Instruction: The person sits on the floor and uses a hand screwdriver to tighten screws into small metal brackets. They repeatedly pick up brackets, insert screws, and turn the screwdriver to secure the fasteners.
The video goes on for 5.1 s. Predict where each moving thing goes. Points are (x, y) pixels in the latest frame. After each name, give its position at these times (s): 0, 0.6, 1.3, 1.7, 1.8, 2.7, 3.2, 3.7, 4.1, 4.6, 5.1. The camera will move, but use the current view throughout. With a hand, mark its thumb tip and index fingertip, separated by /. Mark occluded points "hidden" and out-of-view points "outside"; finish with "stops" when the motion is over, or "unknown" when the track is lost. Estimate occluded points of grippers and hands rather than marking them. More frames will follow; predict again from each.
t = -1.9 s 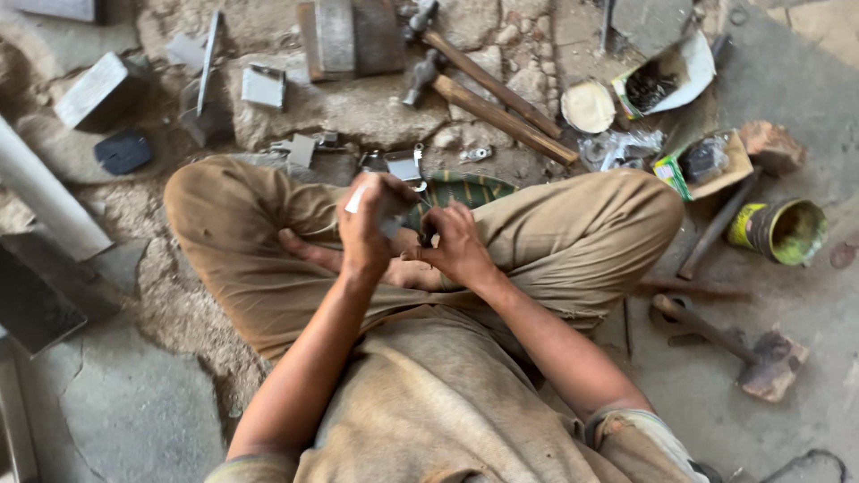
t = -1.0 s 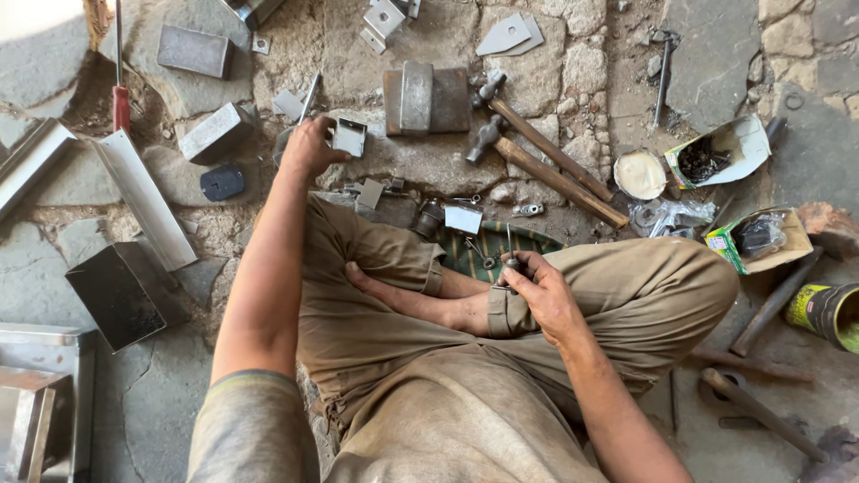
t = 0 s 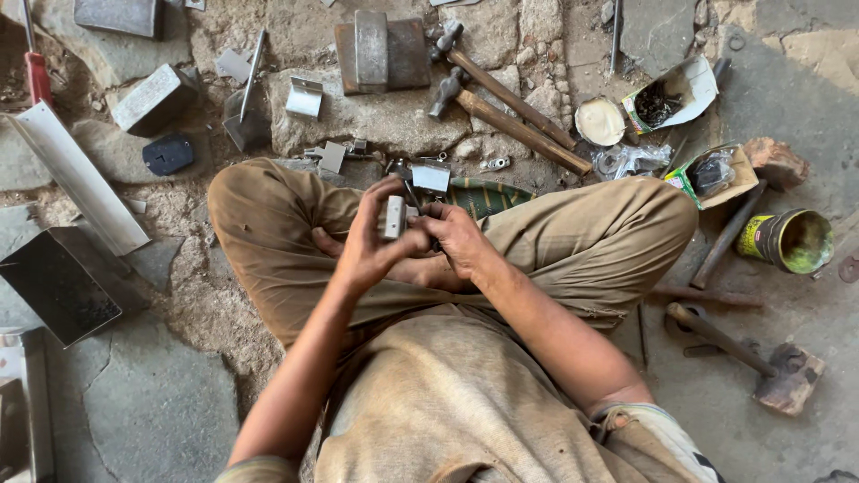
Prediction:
T-handle hand screwdriver: (429, 231) (410, 239) (377, 232) (363, 241) (361, 233) (372, 236) (375, 236) (392, 238) (412, 251) (420, 262) (411, 224)
small bent metal bracket: (395, 217) (344, 215) (342, 217) (335, 218) (337, 219) (322, 214) (335, 219) (362, 215) (369, 216) (380, 223) (357, 200)
left hand: (411, 228)/(388, 179) (328, 199)/(350, 193) (338, 193)/(355, 198) (339, 195)/(356, 197) (340, 195)/(357, 198) (319, 190)/(339, 194) (323, 191)/(344, 195) (340, 191)/(360, 196) (352, 193)/(370, 200) (363, 193)/(383, 201) (338, 184)/(359, 184)
right hand: (414, 220)/(411, 218) (414, 242)/(393, 227) (378, 238)/(370, 220) (377, 252)/(364, 227) (373, 259)/(358, 236) (366, 261)/(360, 237) (373, 268)/(371, 233) (391, 277)/(394, 235) (421, 255)/(422, 224) (394, 269)/(394, 242) (435, 219)/(430, 233)

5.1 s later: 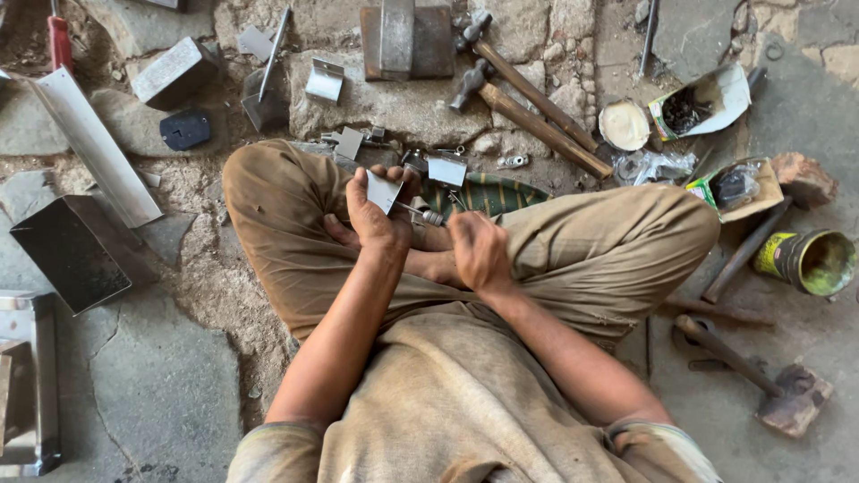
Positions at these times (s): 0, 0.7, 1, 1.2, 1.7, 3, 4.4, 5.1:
T-handle hand screwdriver: (432, 217) (428, 209) (434, 212) (440, 214) (444, 218) (436, 217) (446, 228) (444, 238)
small bent metal bracket: (383, 192) (378, 181) (375, 183) (383, 183) (390, 190) (385, 183) (393, 188) (438, 202)
left hand: (360, 173)/(381, 173) (347, 162)/(368, 164) (347, 161)/(368, 163) (351, 161)/(374, 163) (358, 166)/(379, 168) (355, 160)/(378, 163) (368, 161)/(389, 168) (426, 177)/(451, 187)
right hand: (457, 214)/(451, 227) (461, 212)/(446, 221) (439, 244)/(471, 205) (465, 209)/(463, 208) (461, 207)/(458, 220) (474, 199)/(455, 203) (445, 263)/(458, 223) (432, 255)/(443, 215)

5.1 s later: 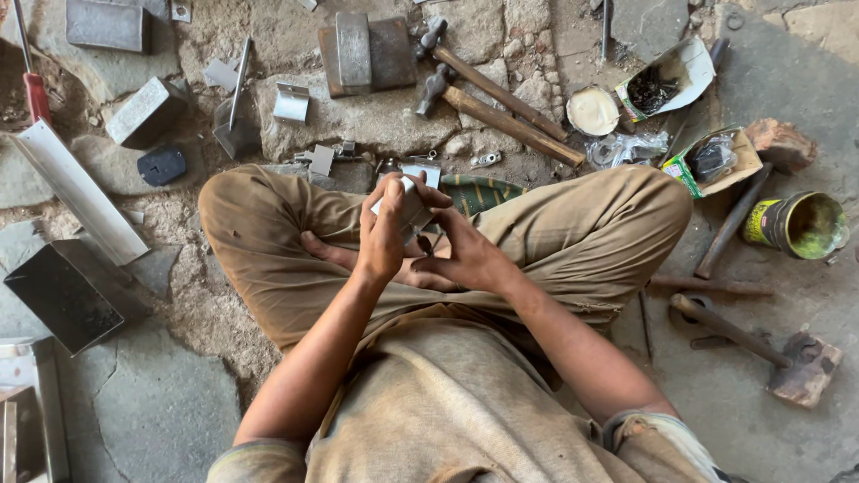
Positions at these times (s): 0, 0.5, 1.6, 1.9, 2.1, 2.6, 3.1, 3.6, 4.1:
T-handle hand screwdriver: (425, 241) (428, 238) (428, 231) (425, 233) (426, 236) (424, 248) (423, 245) (434, 243) (482, 228)
left hand: (391, 183)/(420, 190) (398, 199)/(424, 203) (389, 205)/(423, 196) (390, 203)/(423, 196) (386, 205)/(420, 199) (371, 202)/(413, 205) (375, 198)/(410, 203) (357, 183)/(397, 189) (398, 153)/(352, 150)
right hand: (415, 259)/(423, 218) (412, 262)/(413, 207) (414, 252)/(423, 211) (416, 256)/(418, 222) (416, 258)/(420, 224) (405, 265)/(400, 247) (413, 265)/(420, 248) (428, 260)/(436, 242) (473, 233)/(471, 209)

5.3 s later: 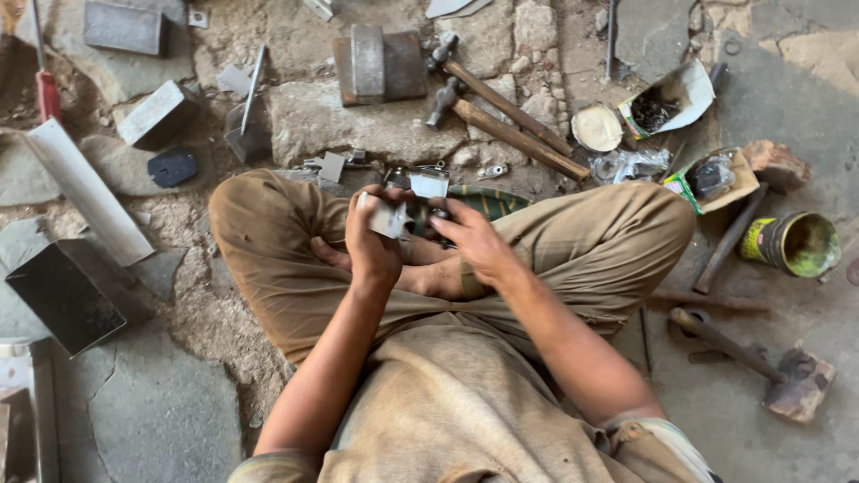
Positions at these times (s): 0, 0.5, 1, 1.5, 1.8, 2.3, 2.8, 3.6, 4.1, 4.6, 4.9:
T-handle hand screwdriver: (442, 217) (418, 242) (397, 237) (384, 230) (394, 232) (381, 241) (384, 242) (381, 241) (384, 240) (402, 248) (395, 242)
small bent metal bracket: (385, 216) (359, 219) (359, 223) (367, 215) (360, 221) (358, 230) (355, 224) (359, 227) (352, 222) (358, 223) (361, 228)
left hand: (371, 201)/(380, 191) (347, 206)/(368, 201) (356, 204)/(369, 203) (364, 202)/(378, 199) (359, 203)/(376, 196) (352, 204)/(375, 197) (353, 203)/(371, 199) (348, 203)/(368, 200) (342, 203)/(364, 200) (346, 203)/(366, 201) (351, 204)/(374, 201)
right hand: (435, 225)/(429, 210) (409, 253)/(403, 232) (405, 237)/(393, 227) (401, 252)/(390, 239) (399, 233)/(394, 227) (394, 268)/(389, 252) (408, 267)/(407, 250) (392, 270)/(400, 254) (396, 294)/(409, 265) (437, 246)/(427, 253) (399, 269)/(418, 256)

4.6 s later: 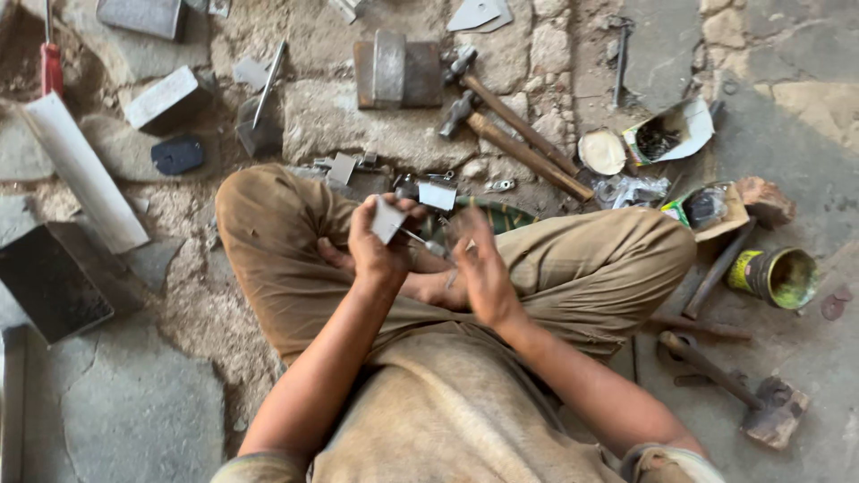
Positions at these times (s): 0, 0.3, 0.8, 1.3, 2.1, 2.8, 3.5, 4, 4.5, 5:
T-handle hand screwdriver: (435, 248) (423, 242) (446, 230) (455, 222) (447, 228) (448, 222) (440, 235) (435, 231) (435, 228) (440, 238)
small bent metal bracket: (388, 220) (388, 225) (389, 209) (387, 196) (391, 201) (400, 194) (386, 203) (379, 204) (379, 203) (389, 207)
left hand: (368, 200)/(388, 200) (375, 202)/(397, 200) (370, 185)/(391, 186) (369, 174)/(390, 173) (373, 177)/(396, 175) (383, 173)/(405, 171) (364, 185)/(386, 182) (355, 186)/(379, 183) (356, 184)/(382, 179) (366, 183)/(389, 181)
right hand: (474, 249)/(456, 256) (428, 269)/(441, 258) (455, 281)/(476, 257) (483, 260)/(490, 229) (490, 228)/(478, 224) (484, 213)/(465, 225) (480, 220)/(462, 220) (476, 238)/(465, 219) (467, 253)/(469, 222) (469, 249)/(445, 231)

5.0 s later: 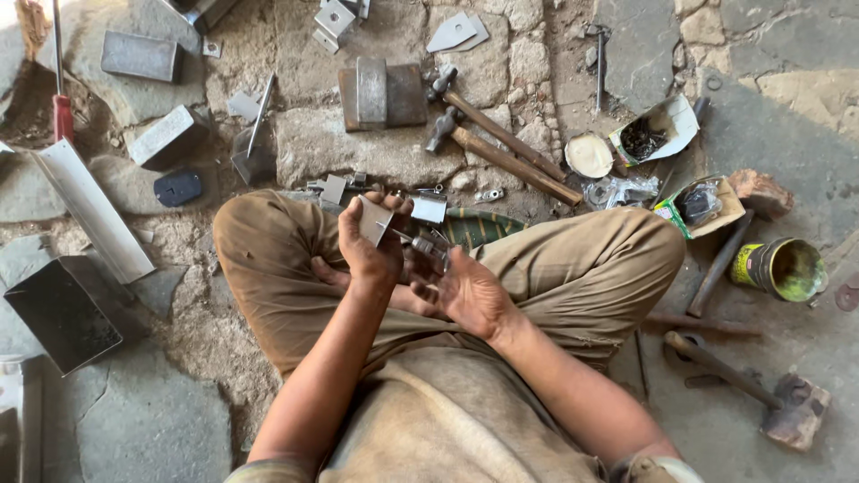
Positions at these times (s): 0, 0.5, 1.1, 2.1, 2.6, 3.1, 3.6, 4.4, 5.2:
T-handle hand screwdriver: (424, 247) (423, 253) (425, 254) (448, 266) hidden hidden hidden (444, 252) hidden
small bent metal bracket: (376, 221) (376, 220) (394, 229) (418, 242) (415, 243) (399, 239) (395, 237) (386, 242) (427, 206)
left hand: (352, 201)/(374, 198) (353, 202)/(376, 200) (390, 212)/(412, 216) (435, 239)/(443, 237) (437, 240)/(446, 238) (419, 233)/(431, 232) (410, 230)/(419, 226) (394, 229)/(406, 223) (324, 243)/(308, 206)
right hand: (452, 255)/(430, 240) (430, 283)/(425, 243) (424, 296)/(421, 249) (424, 284)/(425, 237) (426, 278)/(424, 237) (422, 274)/(424, 224) (426, 270)/(417, 227) (436, 273)/(440, 248) (437, 216)/(433, 208)

